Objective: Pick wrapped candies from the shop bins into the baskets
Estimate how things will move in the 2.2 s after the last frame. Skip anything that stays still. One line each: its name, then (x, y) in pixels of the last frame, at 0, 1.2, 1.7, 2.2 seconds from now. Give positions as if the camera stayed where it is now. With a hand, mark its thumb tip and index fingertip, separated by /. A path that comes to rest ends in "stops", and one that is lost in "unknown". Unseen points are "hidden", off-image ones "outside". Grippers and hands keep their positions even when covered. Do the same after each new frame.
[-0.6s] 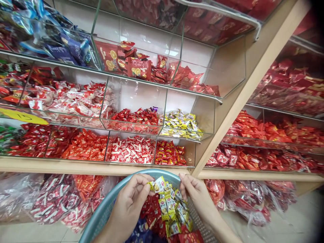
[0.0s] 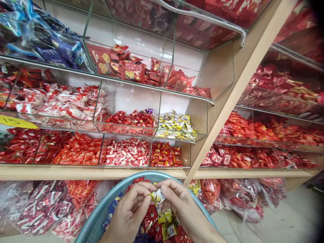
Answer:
yellow and white wrapped candy: (157, 197) (170, 189) hidden hidden
left hand: (149, 197)/(152, 202) (122, 178)/(123, 174) (115, 181)/(119, 180) (115, 191)/(117, 184)
right hand: (163, 185)/(156, 189) (172, 191)/(173, 190) (184, 152)/(188, 159) (196, 128)/(188, 126)

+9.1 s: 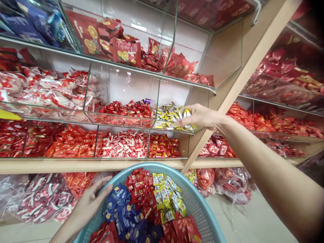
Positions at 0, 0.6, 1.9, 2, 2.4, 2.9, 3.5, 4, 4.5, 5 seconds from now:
handful of yellow and white wrapped candies: (184, 115) (178, 191) (164, 222) (163, 224) (162, 225) (161, 221) stops
right hand: (176, 124)/(175, 120) (182, 201)/(178, 189) (170, 218)/(167, 222) (167, 220)/(166, 224) (167, 220)/(165, 222) (171, 216)/(166, 213) (171, 213)/(171, 215) (174, 215)/(177, 214) (177, 213)/(175, 209) (176, 218)/(173, 214)

